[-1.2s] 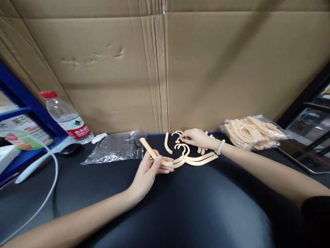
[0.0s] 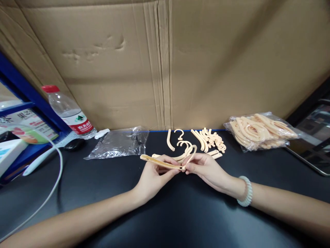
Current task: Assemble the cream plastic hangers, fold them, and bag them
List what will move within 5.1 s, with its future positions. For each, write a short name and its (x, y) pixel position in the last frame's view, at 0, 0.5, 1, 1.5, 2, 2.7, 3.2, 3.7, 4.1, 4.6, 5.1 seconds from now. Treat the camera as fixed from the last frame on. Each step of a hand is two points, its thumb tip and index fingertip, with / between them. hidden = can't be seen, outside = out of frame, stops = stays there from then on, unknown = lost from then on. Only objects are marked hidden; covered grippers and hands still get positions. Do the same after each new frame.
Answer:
cream plastic hanger arm: (161, 163) (166, 166) (163, 164) (163, 158) (165, 157) (163, 155) (162, 155) (161, 156) (162, 159) (166, 160) (162, 157)
cream plastic hanger hook: (191, 156) (187, 157) (189, 158) (193, 158) (185, 155) (181, 152) (180, 151) (173, 156) (173, 162) (178, 163) (182, 154)
cream plastic hanger arm: (203, 139) (203, 139) (203, 139) (203, 139) (203, 139) (201, 137) (196, 124) (195, 132) (190, 152) (188, 159) (194, 155)
left hand: (181, 170)/(177, 165) (182, 173)/(180, 170) (184, 173)/(181, 171) (183, 170)/(174, 168) (184, 171)/(177, 168) (181, 167)/(176, 163) (180, 166)/(176, 163) (181, 168)/(174, 163) (180, 171)/(174, 167) (182, 175)/(176, 168) (182, 170)/(173, 166)
right hand: (185, 167)/(185, 167) (183, 170)/(185, 170) (180, 170)/(186, 172) (183, 168)/(185, 172) (192, 152)/(195, 158) (200, 142)/(199, 146) (207, 125)/(206, 124) (192, 149)/(192, 146) (183, 169)/(181, 166) (183, 174)/(186, 175) (182, 171)/(185, 167)

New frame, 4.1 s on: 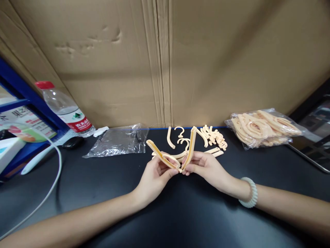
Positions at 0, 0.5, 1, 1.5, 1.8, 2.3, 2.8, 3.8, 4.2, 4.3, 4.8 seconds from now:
cream plastic hanger arm: (162, 157) (166, 158) (162, 155) (168, 163) (171, 166) (171, 167) (172, 164) (172, 165) (172, 162) stops
cream plastic hanger hook: (174, 160) (179, 161) (183, 152) (195, 151) (193, 154) (188, 153) (189, 148) (190, 148) stops
cream plastic hanger arm: (191, 150) (189, 157) (196, 153) (212, 165) (210, 167) (208, 165) (207, 161) stops
left hand: (181, 169)/(174, 165) (183, 174)/(176, 166) (182, 168)/(173, 164) (171, 159)/(162, 154) (168, 163)/(164, 160) (167, 163)/(166, 167) (165, 159)/(167, 161) (168, 164)/(173, 160) (165, 160)/(172, 158) stops
right hand: (184, 168)/(182, 164) (184, 172)/(186, 173) (183, 169)/(186, 166) (216, 165)/(220, 162) (217, 167)/(217, 165) (217, 164)/(216, 163) (217, 158)/(214, 157) (217, 158)/(209, 150) (217, 158)/(208, 154) (218, 156)/(208, 154) (219, 156)/(209, 156)

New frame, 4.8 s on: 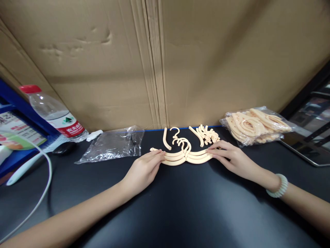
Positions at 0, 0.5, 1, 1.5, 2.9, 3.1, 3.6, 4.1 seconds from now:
left hand: (160, 162)/(168, 160) (160, 161)/(167, 159) (161, 161)/(167, 159) (161, 162)/(167, 160) (157, 159)/(164, 160) (158, 160)/(165, 161) (158, 158)/(164, 160) (164, 134)/(161, 132)
right hand: (214, 155)/(205, 156) (213, 154)/(204, 153) (214, 154)/(205, 152) (212, 158)/(206, 153) (214, 158)/(212, 158) (214, 159)/(211, 158) (212, 151)/(208, 152) (177, 131)/(173, 132)

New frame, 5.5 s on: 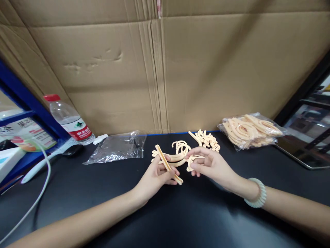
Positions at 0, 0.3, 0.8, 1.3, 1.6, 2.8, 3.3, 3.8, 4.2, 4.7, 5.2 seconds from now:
cream plastic hanger arm: (168, 166) (166, 160) (163, 161) (163, 161) (163, 161) (161, 170) (161, 174) (162, 173) (163, 171) (162, 166) (163, 164)
cream plastic hanger hook: (194, 161) (190, 159) (193, 159) (198, 162) (197, 154) (191, 160) (187, 163) (187, 163) (187, 162) (190, 163) (193, 162)
left hand: (177, 170)/(170, 161) (181, 172)/(172, 160) (180, 173)/(173, 168) (179, 172)/(172, 169) (179, 171)/(173, 168) (182, 176)/(176, 174) (183, 178)/(177, 177) (183, 180)/(175, 178) (183, 181)/(175, 178) (183, 177)/(176, 176) (183, 175)/(175, 174)
right hand: (190, 165)/(188, 158) (189, 168)/(194, 158) (193, 159)/(194, 163) (190, 167)/(189, 166) (192, 161)/(187, 164) (184, 174)/(184, 174) (184, 175)/(185, 177) (183, 177)/(186, 178) (182, 178)/(185, 178) (184, 177)/(184, 177) (181, 180)/(183, 177)

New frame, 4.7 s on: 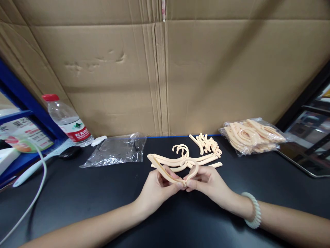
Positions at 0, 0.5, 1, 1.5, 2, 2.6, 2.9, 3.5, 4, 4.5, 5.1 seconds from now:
cream plastic hanger arm: (163, 172) (164, 170) (165, 170) (164, 167) (163, 167) (163, 166) (163, 166) (160, 165) (160, 168) stops
cream plastic hanger hook: (193, 169) (195, 168) (185, 166) (183, 162) (182, 161) (182, 161) (183, 160) (182, 160) (183, 167) (173, 173) (174, 173)
cream plastic hanger arm: (199, 143) (199, 143) (199, 143) (199, 143) (197, 143) (200, 145) (201, 139) (201, 148) (196, 158) (194, 161) (193, 168)
left hand: (185, 185)/(177, 182) (185, 182)/(177, 181) (185, 182)/(180, 180) (184, 179)/(178, 177) (184, 179)/(177, 176) (183, 179)/(177, 175) (183, 177)/(177, 174) (183, 178)/(177, 174) (183, 180)/(180, 179) (185, 185)/(180, 182) (184, 186)/(180, 182)
right hand: (186, 184)/(186, 184) (183, 187)/(185, 184) (187, 176)/(187, 182) (205, 140)/(203, 143) (200, 148)/(202, 147) (205, 139)/(204, 139) (203, 144)/(210, 143) (195, 154)/(194, 155) (189, 170)/(188, 167) (188, 173)/(187, 171) (187, 178)/(188, 178)

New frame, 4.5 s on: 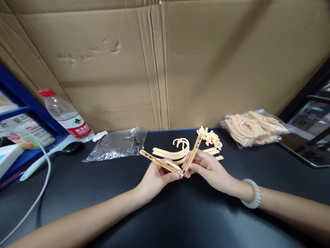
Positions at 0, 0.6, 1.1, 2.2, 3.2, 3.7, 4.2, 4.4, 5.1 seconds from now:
cream plastic hanger arm: (170, 162) (170, 162) (170, 162) (170, 162) (171, 158) (172, 156) (170, 155) (171, 153) (168, 147)
cream plastic hanger hook: (186, 145) (186, 145) (186, 145) (186, 145) (185, 142) (187, 141) (185, 142) (186, 141) (183, 136)
cream plastic hanger arm: (206, 160) (206, 160) (206, 160) (206, 160) (203, 157) (205, 157) (205, 157) (205, 155) (199, 145)
cream plastic hanger arm: (160, 163) (161, 163) (160, 158) (172, 169) (171, 164) (173, 161) (171, 161) (172, 159) (169, 152)
cream plastic hanger hook: (173, 165) (174, 165) (182, 156) (196, 151) (188, 148) (188, 146) (187, 147) (188, 145) (184, 141)
cream plastic hanger arm: (194, 153) (192, 159) (196, 156) (208, 168) (204, 163) (205, 159) (205, 159) (205, 159) (200, 150)
cream plastic folding hanger: (185, 151) (185, 151) (185, 151) (185, 151) (185, 147) (187, 147) (186, 146) (186, 145) (184, 139)
cream plastic folding hanger: (186, 154) (186, 154) (186, 154) (186, 154) (186, 151) (188, 150) (187, 149) (187, 148) (185, 142)
pile of small cream plastic clips: (211, 138) (211, 138) (211, 138) (211, 138) (211, 138) (215, 139) (228, 143) (232, 144) (232, 144)
left hand: (184, 176)/(180, 173) (184, 177)/(180, 174) (183, 171)/(178, 168) (172, 172)/(176, 171) (181, 182)/(181, 156) (184, 176)/(181, 152) (184, 177)/(181, 152) (184, 173)/(181, 149) (181, 161)/(179, 142)
right hand: (187, 165)/(187, 163) (187, 169)/(188, 169) (185, 170)/(186, 165) (210, 165)/(212, 168) (193, 164)/(192, 147) (199, 146)/(193, 142) unknown

